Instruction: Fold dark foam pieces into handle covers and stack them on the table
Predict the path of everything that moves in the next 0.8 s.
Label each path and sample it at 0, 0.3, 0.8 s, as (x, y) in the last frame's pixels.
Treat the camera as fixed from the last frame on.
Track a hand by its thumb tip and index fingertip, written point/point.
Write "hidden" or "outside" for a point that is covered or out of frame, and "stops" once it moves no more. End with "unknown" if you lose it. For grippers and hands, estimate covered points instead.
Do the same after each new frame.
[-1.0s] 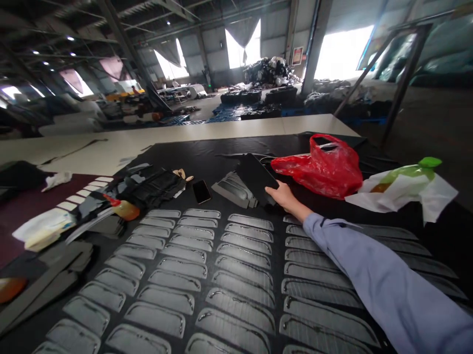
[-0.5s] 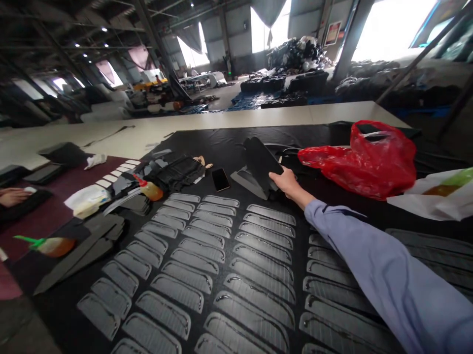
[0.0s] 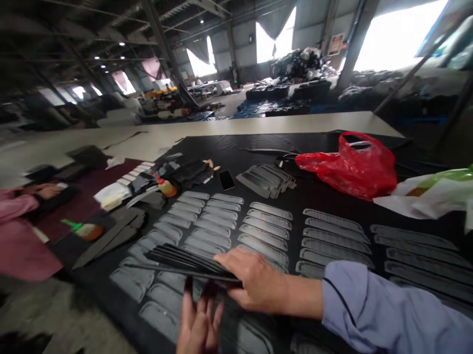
stack of dark foam handle covers: (191, 265) (167, 337) outside
right hand: (234, 284)/(214, 261) outside/(189, 331) unknown

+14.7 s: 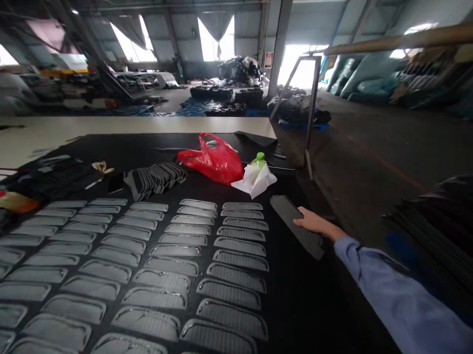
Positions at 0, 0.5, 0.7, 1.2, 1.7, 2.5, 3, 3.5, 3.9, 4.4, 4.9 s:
stack of dark foam handle covers: (297, 225) (288, 210) stops
narrow glued foam strip: (219, 339) (219, 339) (219, 339) (219, 339) (219, 339) (219, 339) (219, 339) (219, 339) outside outside outside
right hand: (296, 221)/(294, 215) (287, 207)/(288, 203) (286, 206)/(291, 199) outside outside outside outside outside outside outside outside

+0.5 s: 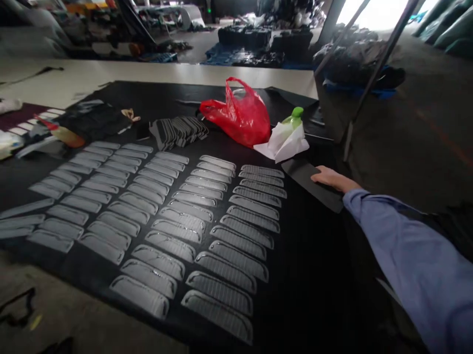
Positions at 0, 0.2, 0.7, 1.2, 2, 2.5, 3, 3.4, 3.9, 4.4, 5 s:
stack of flat dark foam pieces: hidden hidden (199, 349) outside (295, 321) (302, 327) (320, 341) stops
narrow glued foam strip: (218, 316) (218, 316) (218, 316) (218, 316) (218, 316) (218, 316) (218, 316) (214, 315) (215, 323) (209, 331) outside
wide dark foam piece: hidden hidden (199, 349) outside (295, 319) (302, 325) (320, 339) stops
right hand: (313, 179)/(313, 176) (312, 178)/(319, 172) outside/(230, 316) outside outside/(304, 309) outside/(310, 313) (249, 347)/(249, 323) outside/(244, 331) outside/(242, 350) outside (238, 329)/(237, 337)

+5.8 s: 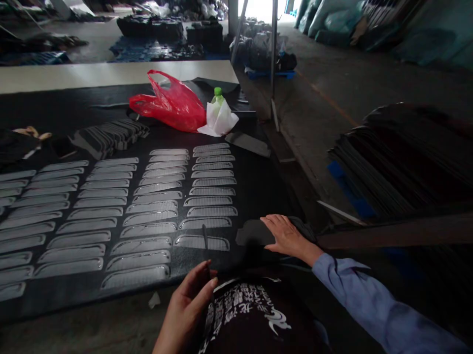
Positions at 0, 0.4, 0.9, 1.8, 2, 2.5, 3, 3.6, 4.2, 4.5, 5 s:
narrow glued foam strip: (205, 246) (268, 246) (274, 246) (267, 230) (268, 230) (266, 231) (266, 231) (271, 229) stops
left hand: (215, 279)/(211, 264) (241, 264)/(243, 248) (266, 254)/(269, 238) (259, 251)/(260, 235) (258, 251)/(259, 235) (258, 249)/(258, 235) (260, 249)/(260, 233) stops
right hand: (267, 244)/(259, 220) (297, 251)/(289, 241) (287, 249)/(277, 238) (280, 231)/(272, 222) (280, 232)/(273, 222) (279, 233)/(273, 223) (278, 235)/(272, 224) (290, 229)/(290, 217) (301, 231)/(297, 227) (299, 225)/(299, 228) (298, 224)/(298, 227)

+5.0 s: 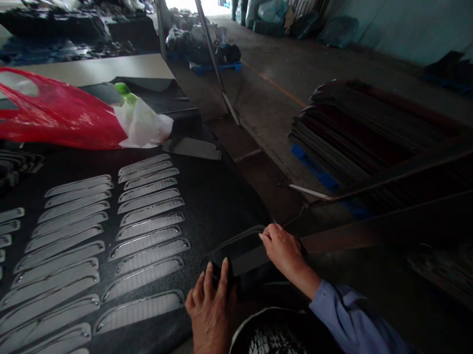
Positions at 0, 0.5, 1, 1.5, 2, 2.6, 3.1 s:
left hand: (227, 283)/(225, 264) (228, 284)/(225, 264) (231, 283)/(226, 262) (237, 265)/(220, 242) (239, 274)/(216, 245) (216, 279)/(198, 260) (217, 285)/(194, 265)
right hand: (263, 235)/(265, 238) (262, 234)/(264, 236) (238, 237)/(239, 217) (228, 246)/(222, 224) (252, 227)/(246, 209) (269, 255)/(260, 234) (264, 255)/(262, 233)

